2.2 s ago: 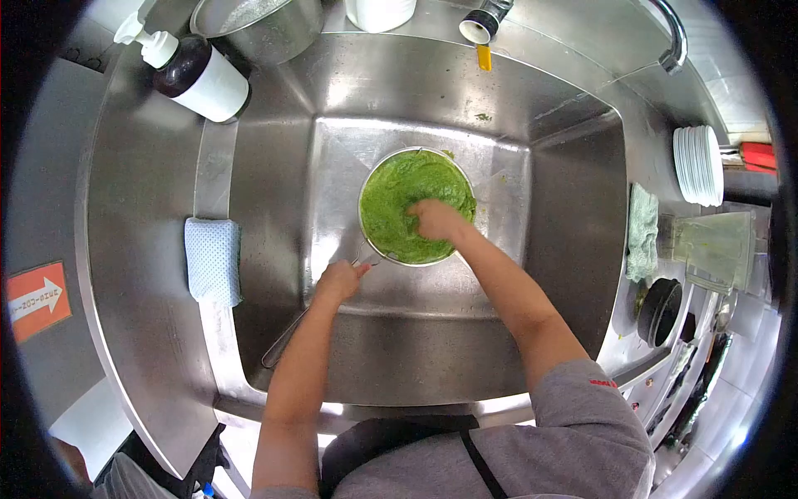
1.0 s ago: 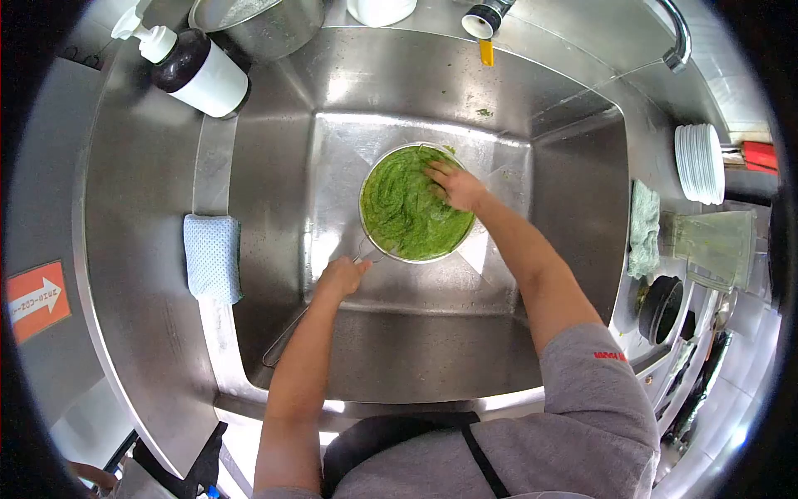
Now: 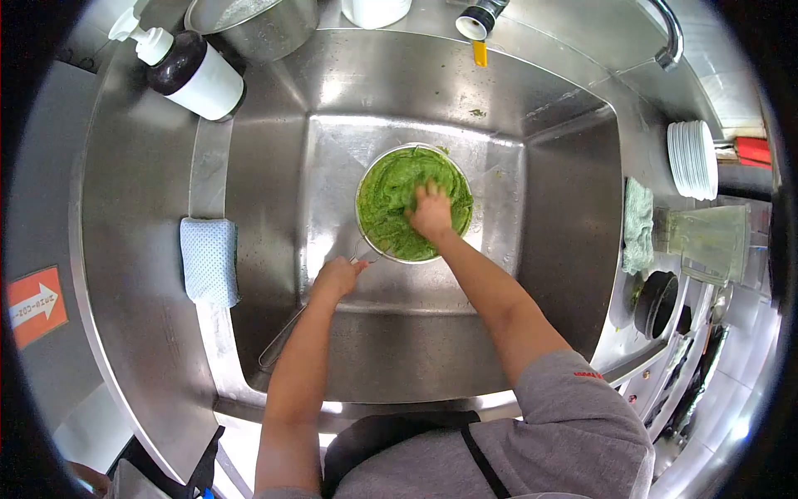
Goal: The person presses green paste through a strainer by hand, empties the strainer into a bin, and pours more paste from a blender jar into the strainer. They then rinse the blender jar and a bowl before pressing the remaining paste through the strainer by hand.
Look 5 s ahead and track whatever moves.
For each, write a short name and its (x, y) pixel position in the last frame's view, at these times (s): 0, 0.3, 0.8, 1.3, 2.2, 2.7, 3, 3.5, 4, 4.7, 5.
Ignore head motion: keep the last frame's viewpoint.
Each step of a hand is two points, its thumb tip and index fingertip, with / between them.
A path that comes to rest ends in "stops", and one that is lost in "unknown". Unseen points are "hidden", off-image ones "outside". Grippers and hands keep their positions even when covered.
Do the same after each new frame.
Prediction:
long-handled metal strainer with green paste: (414, 203) (415, 204) (414, 204) (412, 205) (417, 203) (416, 203) (403, 207) (389, 215) (393, 207) (407, 200) (410, 199)
left hand: (365, 262)/(347, 274) (366, 264)/(347, 276) (365, 262)/(347, 273) (365, 264)/(345, 273) (369, 264)/(351, 273) (368, 269)/(355, 282) (370, 280)/(366, 283) (395, 289)/(400, 295) (393, 291)/(397, 292) (382, 277)/(377, 279) (381, 277)/(376, 280)
right hand: (410, 213)/(417, 185) (400, 237)/(396, 211) (407, 230)/(403, 205) (409, 230)/(400, 211) (403, 220)/(400, 190) (414, 226)/(416, 197) (419, 223)/(416, 193) (414, 218)/(413, 189) (410, 212)/(409, 186) (410, 221)/(406, 195) (417, 212)/(414, 187)

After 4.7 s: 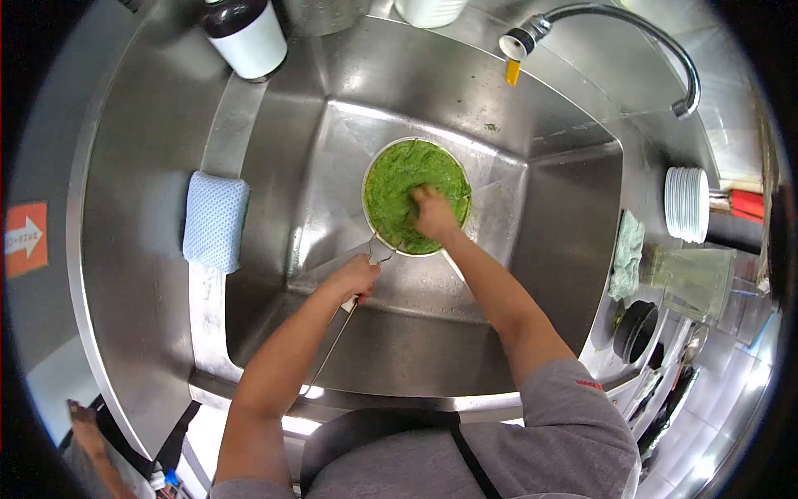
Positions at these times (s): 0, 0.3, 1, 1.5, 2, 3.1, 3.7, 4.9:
right hand: (414, 218)/(414, 193) (423, 211)/(422, 187) (407, 203)/(408, 178) (421, 195)/(418, 174) (413, 220)/(418, 191) (410, 226)/(408, 202) (398, 169)/(413, 158) (421, 188)/(431, 175)

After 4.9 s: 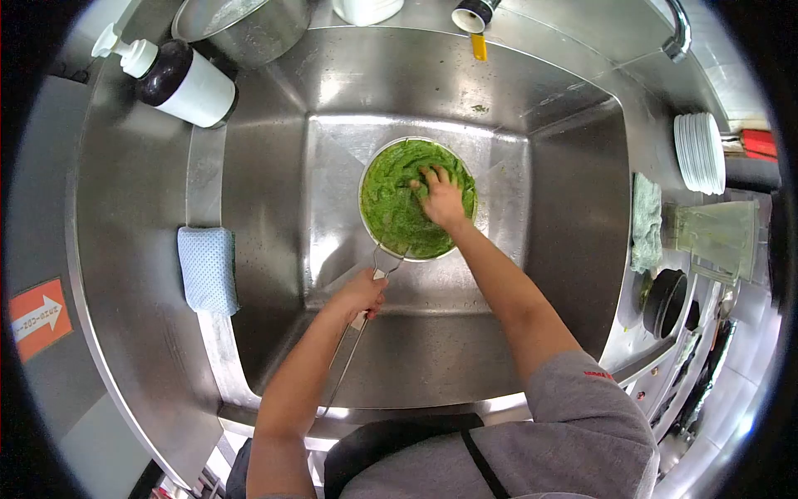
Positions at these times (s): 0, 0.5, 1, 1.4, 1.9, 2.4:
right hand: (414, 189)/(423, 173) (409, 199)/(407, 196) (418, 196)/(430, 174) (412, 201)/(412, 197) (394, 174)/(408, 161) (398, 207)/(399, 203)

